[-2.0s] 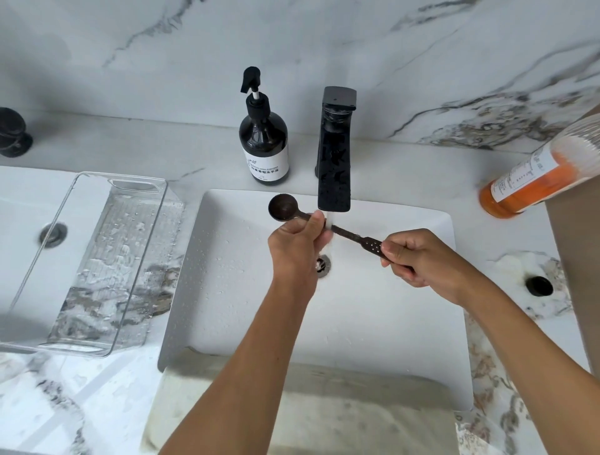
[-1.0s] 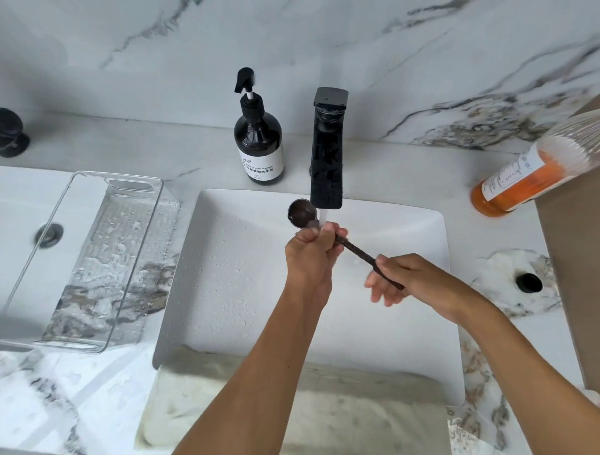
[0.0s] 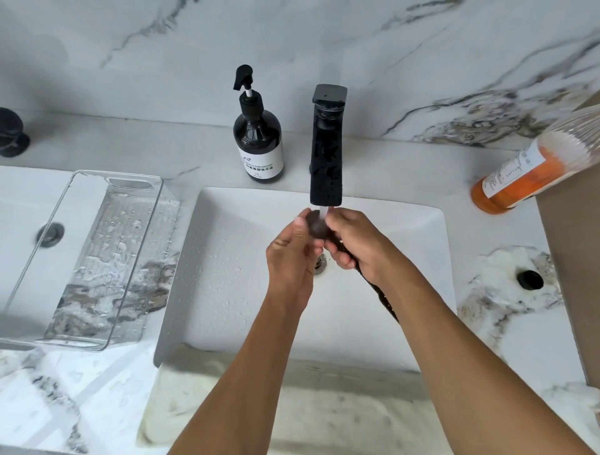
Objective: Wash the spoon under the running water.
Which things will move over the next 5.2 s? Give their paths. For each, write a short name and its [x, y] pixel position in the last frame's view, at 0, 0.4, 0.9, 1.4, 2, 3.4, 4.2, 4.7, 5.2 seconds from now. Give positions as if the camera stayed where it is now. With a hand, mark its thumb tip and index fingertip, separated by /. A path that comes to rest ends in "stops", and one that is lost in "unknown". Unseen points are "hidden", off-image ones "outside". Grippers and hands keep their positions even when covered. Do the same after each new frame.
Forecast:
dark brown long-handled spoon: [352, 262] [352, 264] [345, 261] [351, 265] [353, 270] [350, 272] [352, 257] [351, 248] [350, 249]
left hand: [307, 219]/[314, 214] [317, 219]/[326, 233] [311, 223]/[316, 233] [305, 208]/[324, 224] [313, 217]/[326, 227] [319, 230]/[315, 229] [310, 222]/[321, 230] [309, 219]/[312, 224] [303, 223]/[311, 230]
right hand: [324, 207]/[316, 230] [323, 209]/[330, 230] [315, 210]/[320, 234] [320, 210]/[308, 225] [328, 204]/[308, 226] [322, 226]/[318, 238] [328, 241]/[327, 245] [317, 240]/[334, 247] [320, 230]/[327, 240]

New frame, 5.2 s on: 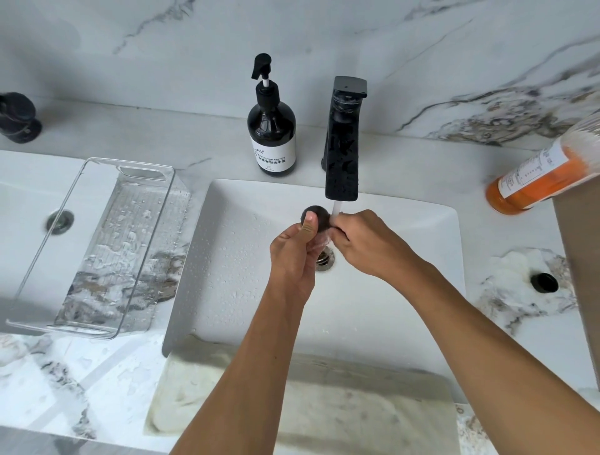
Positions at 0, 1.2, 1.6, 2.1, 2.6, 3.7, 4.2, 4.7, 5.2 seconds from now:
dark brown long-handled spoon: [361, 246] [359, 254] [359, 251] [359, 246] [359, 237] [354, 233] [357, 234] [356, 240] [345, 220]
left hand: [315, 218]/[322, 225] [316, 215]/[324, 217] [317, 215]/[328, 221] [311, 214]/[319, 222] [311, 209]/[321, 215] [302, 206]/[311, 211] [309, 203]/[316, 210] [306, 209]/[312, 216] [306, 203]/[307, 205]
right hand: [332, 226]/[339, 235] [335, 230]/[342, 240] [341, 230]/[347, 241] [332, 227]/[335, 241] [329, 221]/[336, 225] [325, 213]/[337, 236] [324, 207]/[345, 231] [327, 216]/[343, 242] [334, 210]/[343, 234]

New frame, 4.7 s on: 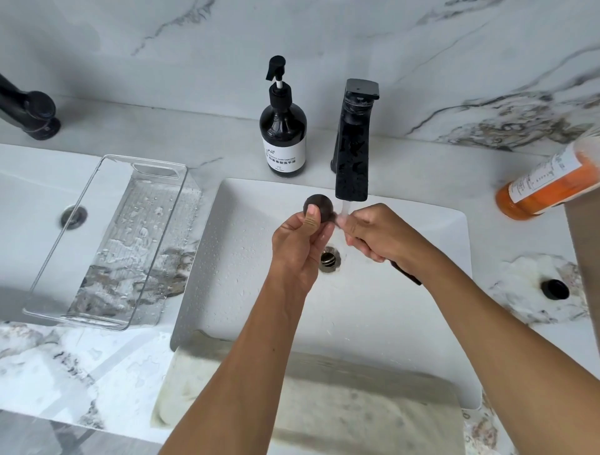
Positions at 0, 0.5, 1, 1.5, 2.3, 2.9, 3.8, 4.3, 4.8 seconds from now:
dark brown long-handled spoon: [364, 241] [353, 221] [357, 234] [350, 236] [350, 231] [349, 228] stops
left hand: [315, 209]/[321, 216] [315, 203]/[317, 205] [345, 226]/[343, 233] [335, 215]/[340, 226] [337, 214]/[339, 224] [334, 211]/[346, 223] [348, 222]/[348, 222] [342, 220]/[352, 228] [333, 207]/[352, 225]
right hand: [336, 216]/[351, 243] [343, 211]/[351, 234] [351, 226]/[355, 246] [341, 228]/[350, 251] [360, 228]/[375, 256] [358, 223]/[372, 253] [357, 224]/[371, 255] stops

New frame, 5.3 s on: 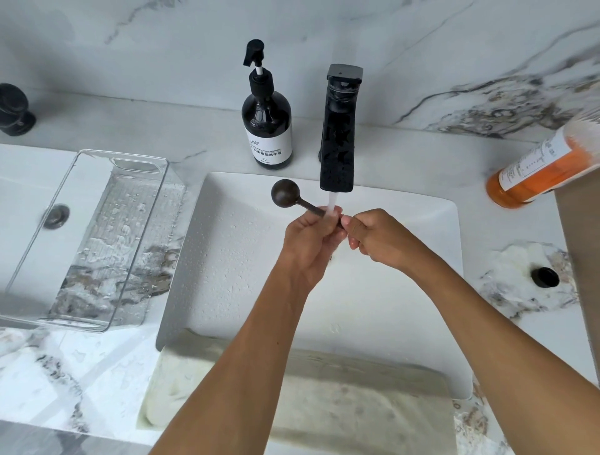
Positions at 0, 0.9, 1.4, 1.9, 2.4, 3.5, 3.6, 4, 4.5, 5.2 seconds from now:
dark brown long-handled spoon: [332, 220] [317, 212] [323, 210] [322, 216] [326, 212] [310, 202] [308, 205] [297, 206] [294, 204] [300, 210]
left hand: [331, 212]/[341, 219] [303, 197]/[323, 209] [322, 199]/[331, 210] [311, 201]/[327, 214] [315, 197]/[330, 207] [319, 196]/[314, 211] [320, 198]/[318, 213] [302, 196]/[302, 206] [300, 200]/[306, 205] [310, 205]/[326, 210]
right hand: [341, 215]/[353, 245] [329, 219]/[333, 242] [321, 211]/[344, 227] [324, 223]/[330, 235] [327, 205]/[325, 232] [327, 210]/[339, 225] [324, 209]/[334, 222] [322, 219]/[319, 224] [324, 195]/[329, 221] [339, 209]/[340, 223]

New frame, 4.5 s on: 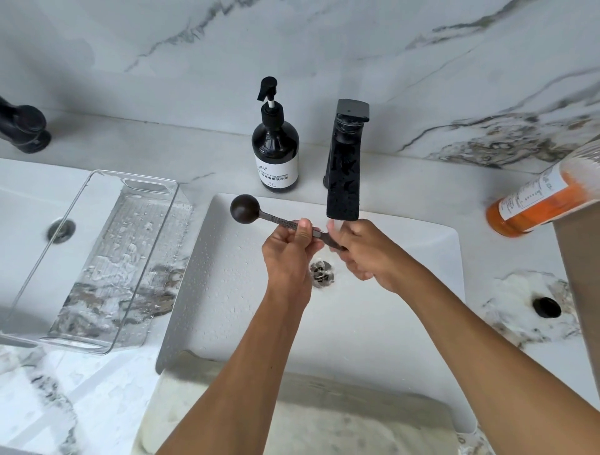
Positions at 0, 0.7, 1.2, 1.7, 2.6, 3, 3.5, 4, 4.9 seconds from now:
dark brown long-handled spoon: [299, 228] [305, 234] [327, 244] [341, 250] [361, 283] [365, 283] [355, 281] [354, 280] [357, 265]
left hand: [305, 224]/[310, 230] [314, 230]/[330, 235] [344, 243]/[336, 246] [326, 228]/[332, 241] [327, 240]/[328, 246] [337, 246]/[346, 252] [326, 245]/[336, 254] [317, 235]/[321, 245] [341, 238]/[344, 243]
right hand: [329, 221]/[333, 246] [343, 235]/[344, 248] [360, 254]/[358, 267] [378, 262]/[375, 277] [354, 280]/[360, 298] [340, 232]/[345, 248] [336, 241]/[333, 256] [329, 247]/[332, 264] [367, 236]/[372, 256]

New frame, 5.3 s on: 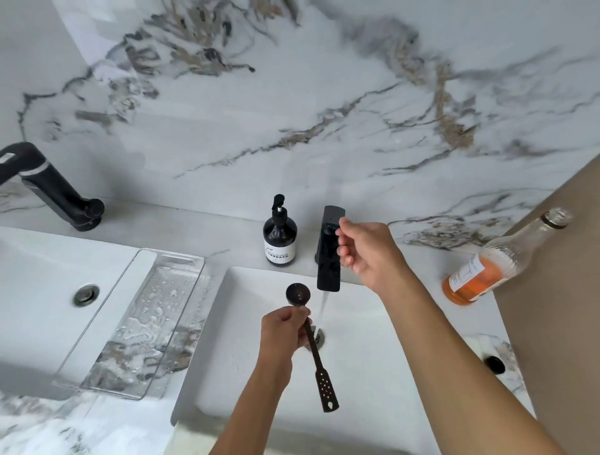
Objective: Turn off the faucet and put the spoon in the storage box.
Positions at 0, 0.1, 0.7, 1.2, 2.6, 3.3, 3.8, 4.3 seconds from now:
dark brown long-handled spoon: [313, 345] [302, 349] [268, 353] [283, 361] [287, 374] [139, 332] [146, 327] [145, 329]
left hand: [303, 312]/[309, 323] [295, 313]/[301, 324] [266, 310]/[275, 319] [293, 320]/[289, 338] [295, 340]/[295, 343] [142, 309]/[143, 312] [150, 309]/[153, 313] [148, 312]/[147, 318]
right hand: [338, 224]/[338, 236] [338, 228]/[336, 238] [313, 291]/[311, 298] [279, 365]/[259, 379] [289, 382]/[286, 388] [148, 333]/[141, 338] [158, 329]/[143, 332] [155, 333]/[137, 336]

